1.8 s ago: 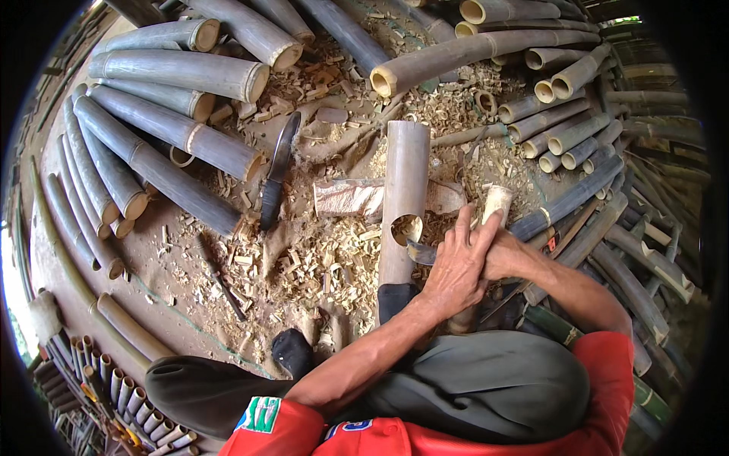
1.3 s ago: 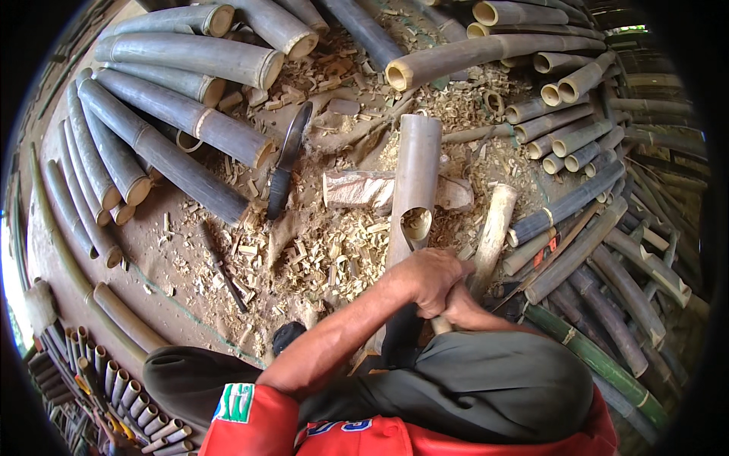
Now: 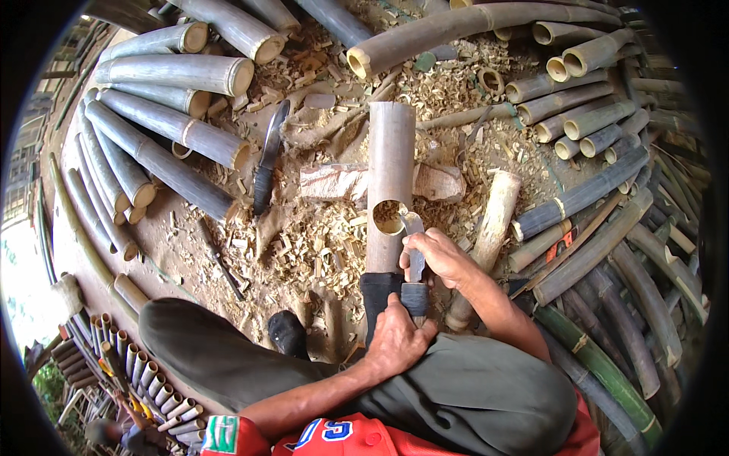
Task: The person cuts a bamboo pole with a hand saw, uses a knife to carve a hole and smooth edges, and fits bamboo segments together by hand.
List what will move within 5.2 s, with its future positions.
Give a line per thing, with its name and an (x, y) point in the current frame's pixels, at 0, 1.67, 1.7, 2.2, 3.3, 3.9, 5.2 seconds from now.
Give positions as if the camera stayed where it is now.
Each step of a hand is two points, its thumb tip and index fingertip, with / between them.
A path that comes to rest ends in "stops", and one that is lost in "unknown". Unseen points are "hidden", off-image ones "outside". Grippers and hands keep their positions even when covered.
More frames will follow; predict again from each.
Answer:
curved carving knife with wrapped handle: (415, 279) (405, 286) (406, 288) (366, 231) (458, 142) (418, 299) (397, 231)
left hand: (428, 322)/(404, 308) (427, 316)/(417, 310) (436, 315)/(427, 308) (326, 239)/(325, 234) (435, 190)/(393, 135) (406, 296)/(448, 266) (458, 271)/(468, 201)
right hand: (404, 241)/(403, 263) (399, 246)/(413, 257) (399, 245)/(416, 255) (381, 214)/(366, 213) (399, 183)/(412, 187) (400, 273)/(400, 253) (438, 258)/(430, 229)

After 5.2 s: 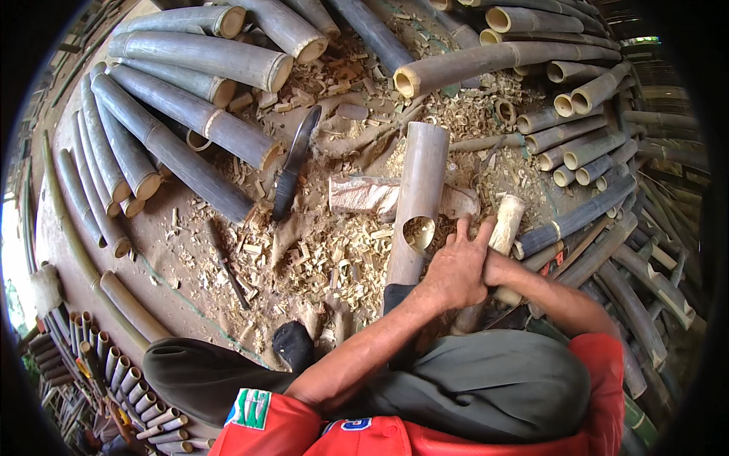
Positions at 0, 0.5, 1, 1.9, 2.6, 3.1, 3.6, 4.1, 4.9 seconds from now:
curved carving knife with wrapped handle: (424, 245) (455, 291) (449, 250) (453, 270) (453, 270) (453, 270) hidden hidden hidden
long brown bamboo pole: (509, 54) (509, 54) (527, 52) (539, 161) (650, 207) (653, 338) (572, 401) (535, 432) (592, 362)
left hand: (475, 283)/(486, 219) (434, 118)/(397, 59) (418, 89)/(399, 58) (361, 333)/(328, 280) (523, 309)/(523, 206) (604, 431)/(666, 395) outside/(627, 422) outside/(609, 438) (506, 354)/(578, 300)
right hand: (449, 272)/(442, 244) (459, 249)/(453, 257) (432, 261)/(453, 246) (578, 131)/(550, 123) unknown

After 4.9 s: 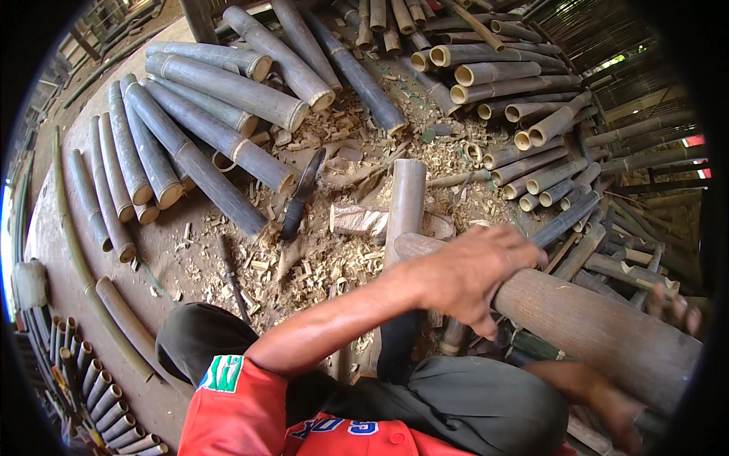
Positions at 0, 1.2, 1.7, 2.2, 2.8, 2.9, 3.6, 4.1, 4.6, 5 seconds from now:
curved carving knife with wrapped handle: hidden (437, 309) (468, 301) (436, 310) stops
long brown bamboo pole: (575, 325) (593, 305) (590, 297) (579, 309) (552, 314) (558, 311) (573, 345) (589, 261) (510, 218) (509, 216)
left hand: (492, 312)/(536, 253) (519, 341)/(553, 285) (522, 342)/(553, 276) (488, 305)/(524, 256) (492, 301)/(509, 267) (488, 302)/(508, 270) (532, 347)/(550, 309) (361, 352)/(377, 282) (350, 377)/(341, 339) (411, 339)/(391, 306)
right hand: (637, 382)/(657, 335) (442, 319)/(450, 312) (456, 308)/(461, 303) (571, 334)/(602, 267) (608, 385)/(654, 300) (589, 386)/(652, 305) (628, 422)/(676, 345) (664, 263)/(650, 209) (530, 206)/(510, 201) (530, 197)/(518, 198)

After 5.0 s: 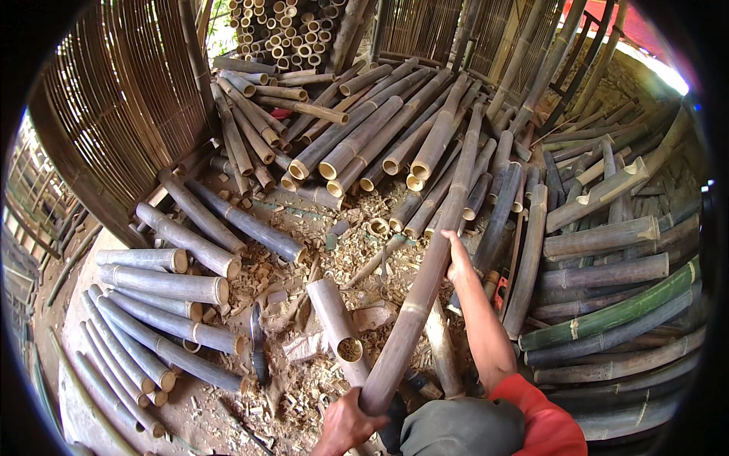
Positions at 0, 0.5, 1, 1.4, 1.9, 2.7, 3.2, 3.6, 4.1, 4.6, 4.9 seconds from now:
bamboo segment with carved holes: (351, 356) (351, 356) (351, 356) (352, 372) (329, 371) (274, 403) (322, 382) (340, 371) (342, 375) (339, 375) (334, 377)
curved carving knife with wrapped handle: (418, 382) (418, 382) (418, 382) (418, 382) (418, 382) (431, 369) (435, 375) stops
long brown bamboo pole: (435, 260) (452, 216) (437, 206) stops
notched wooden support block: (319, 341) (319, 341) (319, 341) (319, 341) (319, 341) (319, 341) (356, 331) (361, 352) (362, 360) stops
hand saw with orange handle: (503, 286) (503, 286) (503, 286) (503, 286) (503, 286) (503, 286) (503, 286) (503, 286) (503, 286) (505, 272) (494, 274)
left hand: (386, 420)/(361, 401) (426, 326)/(413, 286) (293, 368)/(292, 366) (352, 362)/(345, 361) (337, 333)/(300, 299) (263, 388)/(223, 344) (317, 389)/(306, 363) (345, 387)/(310, 349) (322, 387)/(295, 363) stops
right hand: (443, 230)/(436, 237) (418, 288)/(420, 286) (438, 338)/(453, 322) (439, 368)/(454, 358) (434, 364)/(447, 354) (427, 385)/(440, 367) (377, 340)/(381, 318) (363, 376)/(381, 344) (487, 289)/(492, 281) (483, 274)/(487, 280) (478, 290)/(481, 293)

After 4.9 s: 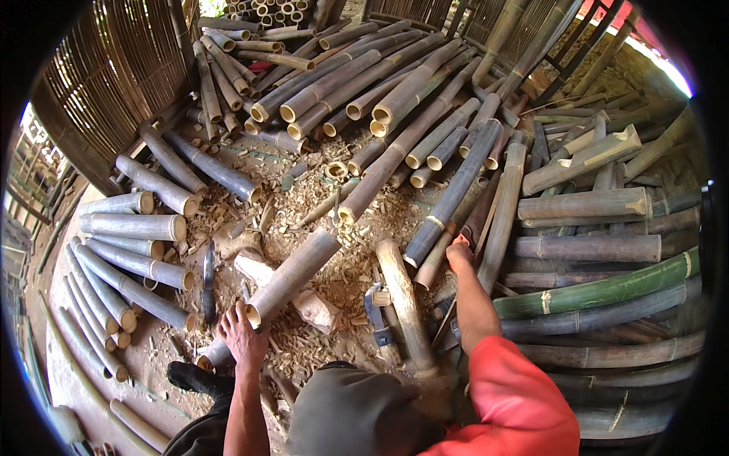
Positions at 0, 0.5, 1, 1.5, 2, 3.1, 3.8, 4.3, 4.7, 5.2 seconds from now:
bamboo segment with carved holes: (261, 308) (259, 309) (252, 309) (257, 307) (257, 306) (261, 299) (257, 299) (253, 291) stops
hand saw with orange handle: (468, 231) (481, 240) (402, 279) (358, 316) (331, 299) (363, 313) (327, 278) (323, 260) (321, 259) (317, 261)
left hand: (264, 328)/(241, 302) (271, 324)/(245, 299) (297, 288)/(265, 260) (304, 255)/(296, 262) (315, 261)/(298, 261) (315, 281)/(299, 265) (316, 276)/(298, 261) (267, 228)/(269, 209) (244, 222)/(250, 203) (242, 205)/(248, 200)
right hand: (452, 248)/(455, 252) (495, 231)/(495, 231) (448, 325)/(451, 304) (408, 358)/(406, 326) (371, 335)/(369, 307) (396, 345)/(391, 319) (375, 318)/(371, 294) (372, 305)/(369, 282) (371, 298)/(364, 275) (364, 305)/(361, 283)

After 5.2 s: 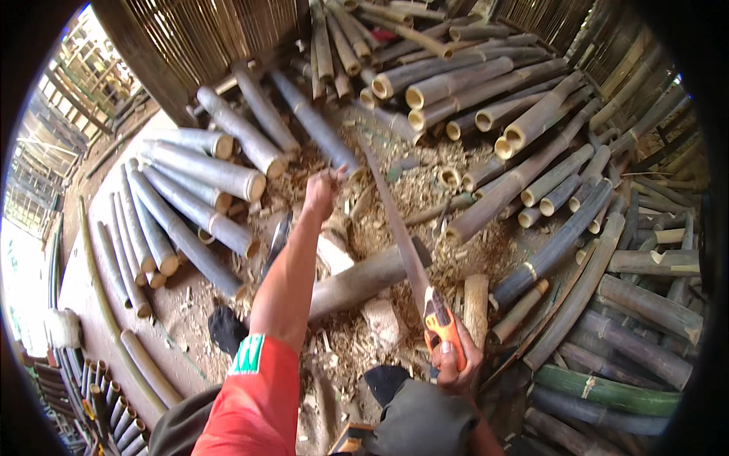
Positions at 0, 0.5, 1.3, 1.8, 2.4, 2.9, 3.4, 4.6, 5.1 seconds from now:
bamboo segment with carved holes: (336, 292) (327, 297) (319, 308) (317, 308) (325, 302) (313, 307) stops
hand saw with orange handle: (425, 292) (426, 282) (437, 350) (447, 379) (416, 287) (421, 326) (453, 381) (419, 328) (439, 359)
left hand: (338, 181)/(346, 177) (398, 288)/(381, 249) (387, 294)/(367, 267) (384, 290)/(366, 260) (386, 290)/(369, 262) (381, 291)/(363, 262) stops
right hand: (447, 347)/(449, 319) (445, 332)/(448, 303) (452, 390)/(458, 359) (460, 406)/(466, 377) (429, 336)/(435, 308) (439, 368)/(445, 336) (460, 401)/(466, 370) (438, 372)/(442, 344) (453, 394)/(457, 367)

